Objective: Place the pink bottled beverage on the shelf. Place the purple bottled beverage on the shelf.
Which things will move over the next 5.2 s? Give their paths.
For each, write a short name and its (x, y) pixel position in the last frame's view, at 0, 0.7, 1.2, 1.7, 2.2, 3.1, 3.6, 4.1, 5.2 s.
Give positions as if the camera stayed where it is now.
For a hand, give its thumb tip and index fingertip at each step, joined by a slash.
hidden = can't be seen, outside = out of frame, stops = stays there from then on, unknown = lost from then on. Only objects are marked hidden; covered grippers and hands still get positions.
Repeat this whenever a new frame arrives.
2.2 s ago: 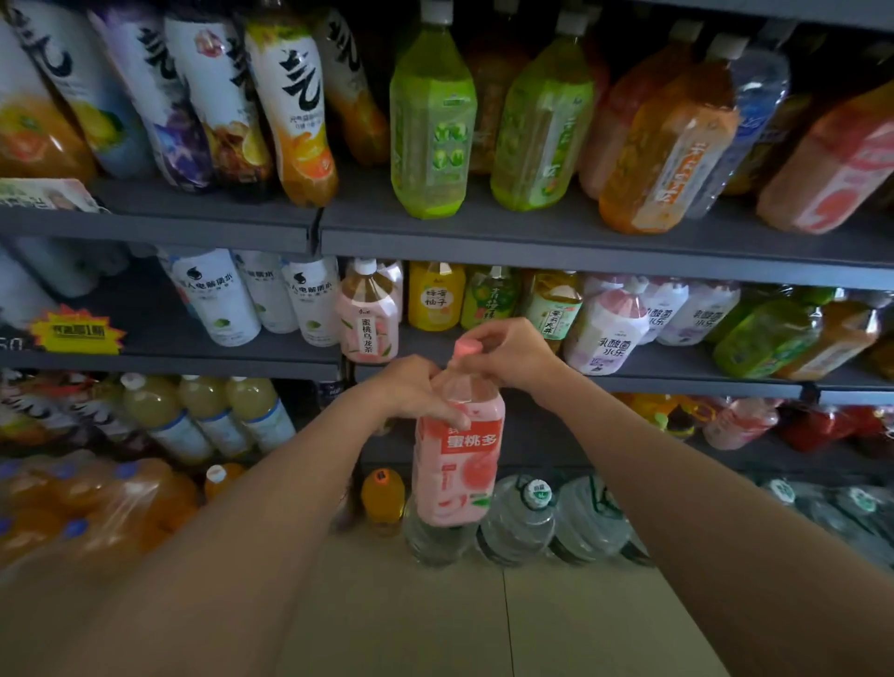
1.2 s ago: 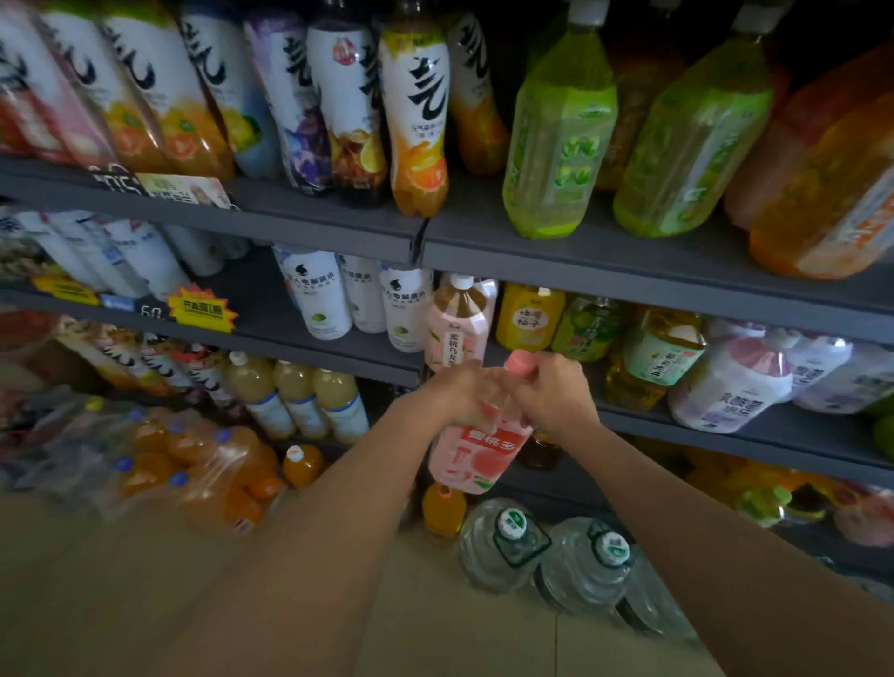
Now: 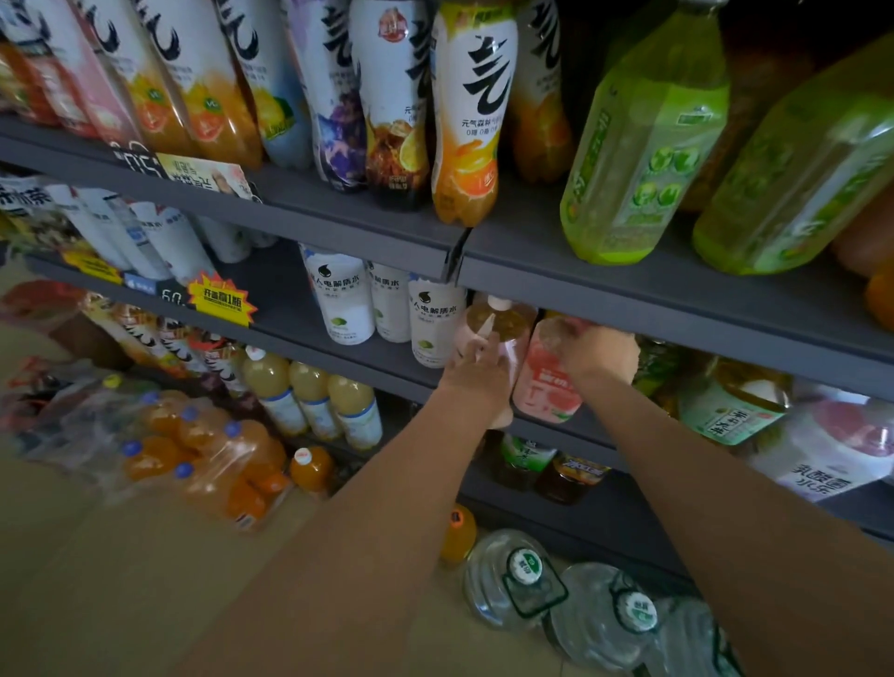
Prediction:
left hand: (489, 399)/(503, 345) (371, 452)/(383, 379) (198, 448)/(224, 355) outside outside unknown
right hand: (559, 316)/(579, 332) (476, 378)/(518, 348) (320, 387)/(358, 329) outside outside unknown

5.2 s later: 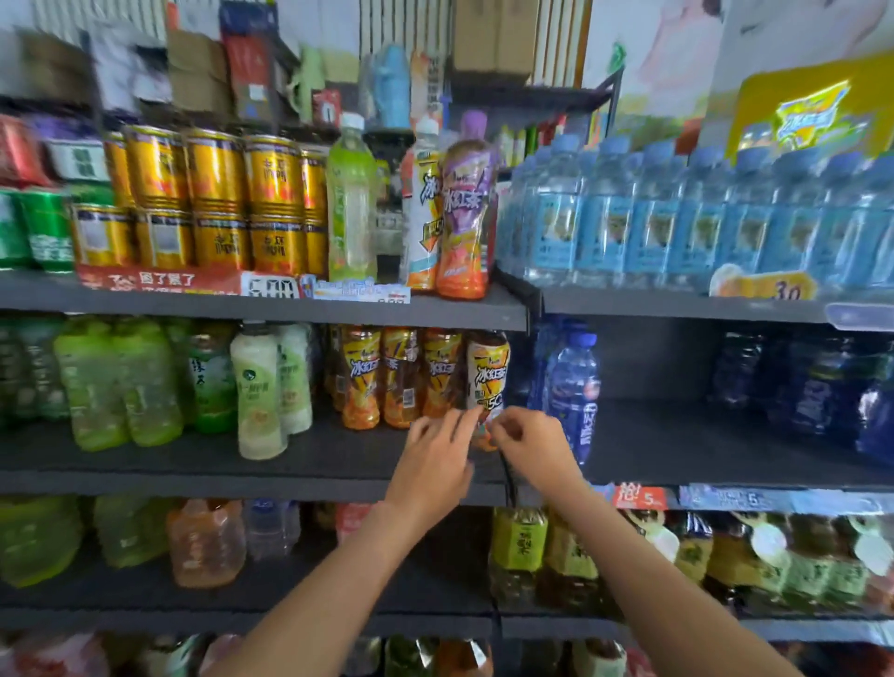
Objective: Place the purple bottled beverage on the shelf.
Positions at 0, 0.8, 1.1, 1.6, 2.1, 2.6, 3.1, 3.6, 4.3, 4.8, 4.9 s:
purple-capped iced tea bottle: (467, 209) (468, 209) (464, 177) (240, 137) (203, 183) (16, 180) outside outside outside outside outside
green tea bottle with white cap: (351, 202) (351, 202) (351, 202) (351, 202) (351, 205) (180, 98) (32, 389) (119, 394) outside (32, 379) (33, 379)
left hand: (464, 466)/(475, 410) (435, 224)/(395, 191) (436, 197)/(385, 166) (278, 133)/(253, 131) (242, 180)/(207, 178) (70, 173)/(20, 174) outside outside outside outside outside
right hand: (489, 418)/(490, 430) (439, 218)/(485, 207) (437, 197)/(473, 183) (314, 169)/(325, 170) (325, 221)/(375, 204) (105, 113)/(200, 113) outside/(53, 380) (72, 418)/(140, 386) outside/(4, 398) outside/(42, 381) outside/(41, 399)

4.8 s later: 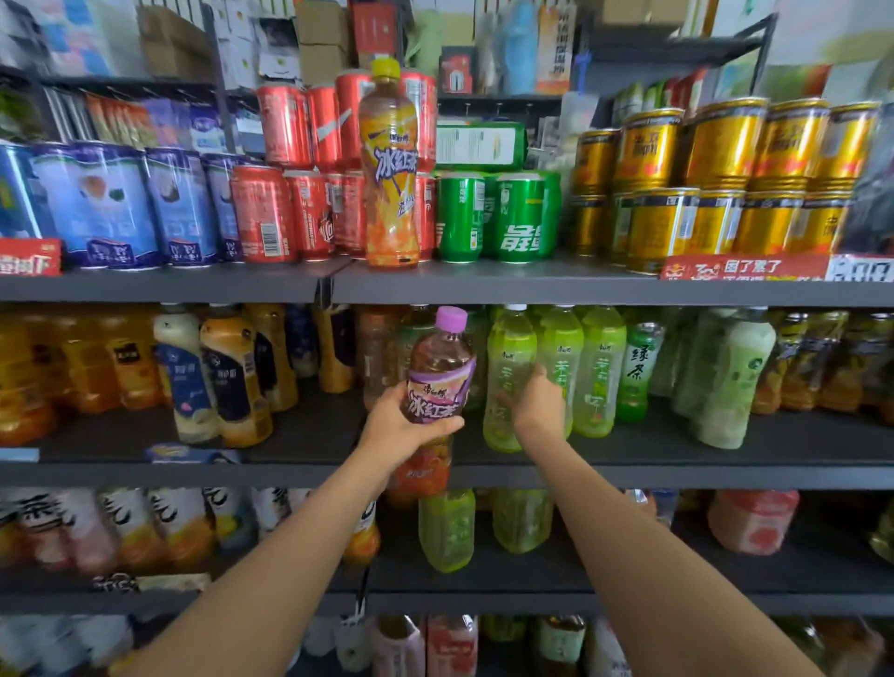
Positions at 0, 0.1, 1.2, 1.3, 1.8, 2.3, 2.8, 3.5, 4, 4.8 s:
purple-capped iced tea bottle: (434, 405) (441, 402) (410, 423) (407, 422) (514, 426) (749, 429) (844, 406) (751, 383) (750, 382) (808, 375)
left hand: (463, 420)/(436, 388) (468, 419)/(442, 389) (438, 435)/(407, 405) (435, 436)/(405, 405) (556, 457)/(529, 420) (816, 459)/(776, 414) outside/(884, 404) (803, 418)/(774, 366) (810, 447)/(778, 384) (872, 434)/(840, 380)
right hand: (499, 393)/(531, 379) (510, 404)/(534, 397) (511, 418)/(507, 415) (492, 412)/(496, 418) (542, 386)/(548, 406) (786, 424)/(796, 417) outside (817, 413)/(814, 375) (809, 425)/(808, 410) (867, 408)/(866, 404)

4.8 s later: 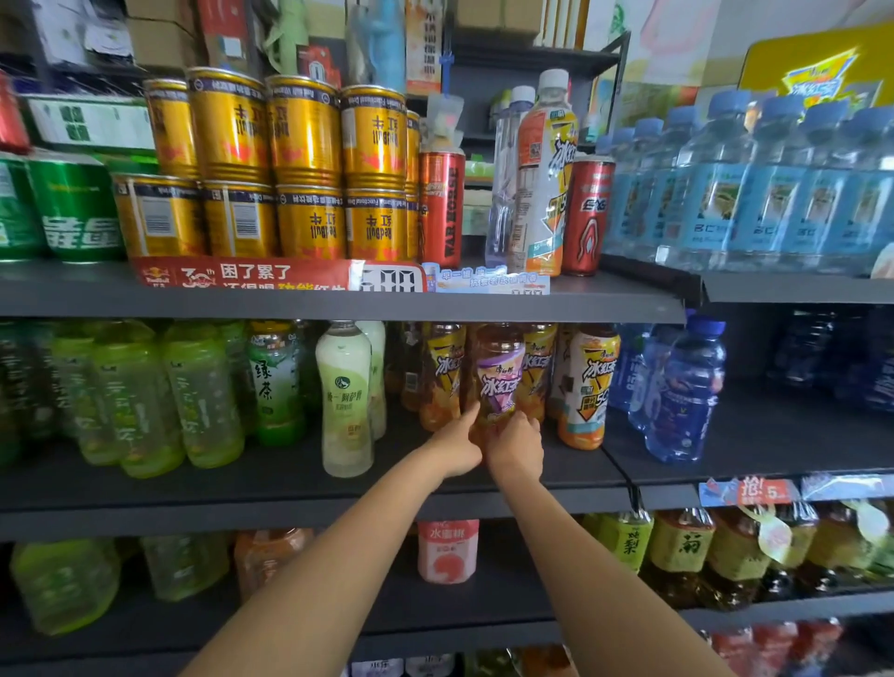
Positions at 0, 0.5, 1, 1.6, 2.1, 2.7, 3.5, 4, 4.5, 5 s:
purple-capped iced tea bottle: (496, 388) (495, 394) (499, 394) (499, 394) (499, 394) (499, 394) (499, 394) (499, 394) (495, 386) (553, 379)
white-capped iced tea bottle with white and orange label: (543, 176) (543, 176) (543, 176) (539, 183) (552, 104) (498, 367) (628, 404) stops
left hand: (476, 457)/(476, 396) (466, 358)/(494, 314) (429, 197)/(435, 139) (530, 211)/(501, 148) (532, 138)/(489, 85) (513, 423)/(497, 364) (604, 453)/(588, 404) (551, 427)/(543, 402) (515, 411)/(474, 381) (557, 413)/(527, 377)
right hand: (498, 427)/(510, 422) (501, 372)/(506, 350) (474, 191)/(485, 134) (512, 203)/(537, 183) (504, 132)/(565, 98) (442, 385)/(501, 348) (597, 406)/(633, 393) (592, 429)/(643, 401) (523, 435)/(536, 402) (549, 447)/(572, 399)

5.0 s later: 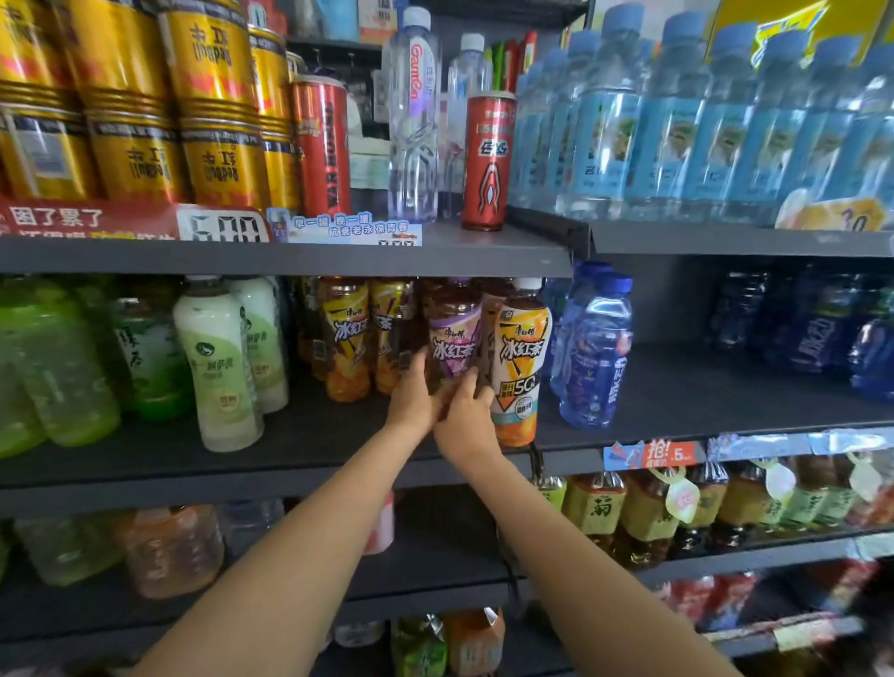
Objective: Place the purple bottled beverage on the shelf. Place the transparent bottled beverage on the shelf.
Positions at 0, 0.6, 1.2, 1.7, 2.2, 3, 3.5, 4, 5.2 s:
purple-capped iced tea bottle: (453, 342) (445, 358) stops
slim red can with rocket logo: (487, 161) (487, 161) (487, 161) (487, 161) (444, 164) (316, 156) (322, 184) (326, 193) (304, 158)
clear Ganten water bottle: (415, 119) (415, 119) (415, 119) (415, 119) (415, 119) (415, 119) (414, 127) (413, 121) (468, 126)
left hand: (456, 378)/(430, 341) (357, 390)/(349, 376) (267, 208)/(282, 176) (410, 170)/(414, 90) (392, 153)/(384, 65) (299, 121)/(320, 32) (336, 104)/(337, 40) (349, 126)/(370, 68) (321, 150)/(324, 115)
right hand: (443, 414)/(474, 363) (386, 426)/(395, 397) (383, 209)/(358, 203) (441, 146)/(491, 59) (411, 140)/(463, 89) (299, 193)/(313, 158) (404, 137)/(444, 83) (405, 164)/(419, 44) (362, 77)/(350, 24)

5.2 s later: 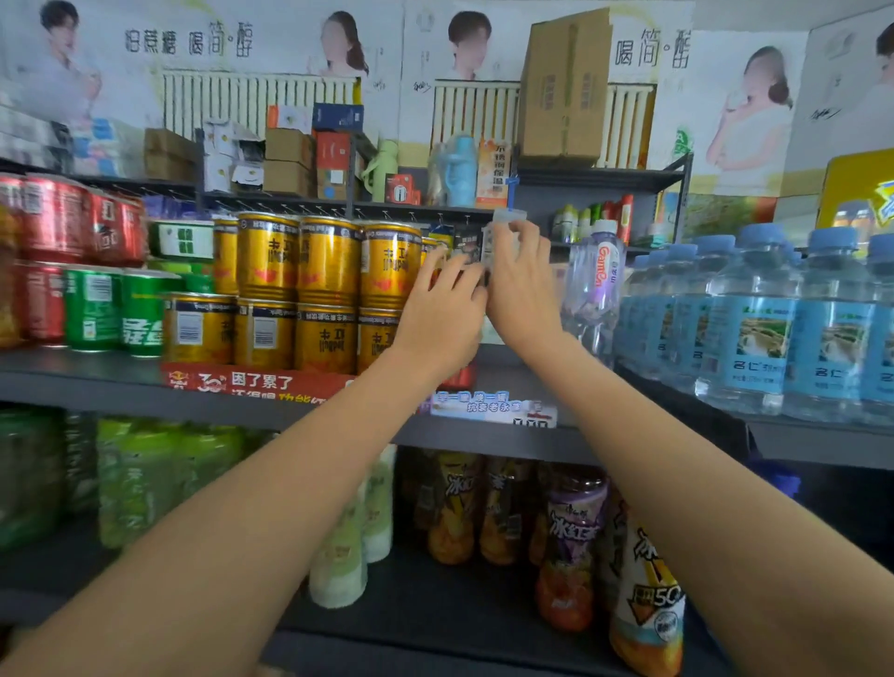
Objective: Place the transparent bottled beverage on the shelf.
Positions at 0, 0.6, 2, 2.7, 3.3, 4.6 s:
yellow-capped iced tea bottle: outside outside outside outside outside (501, 523)
left hand: (462, 331)/(469, 303) (35, 439)/(74, 365) outside outside outside/(110, 642) (506, 538)/(492, 528)
right hand: (504, 274)/(498, 236) (122, 351)/(112, 275) outside/(23, 288) outside outside/(113, 665) (503, 561)/(521, 549)

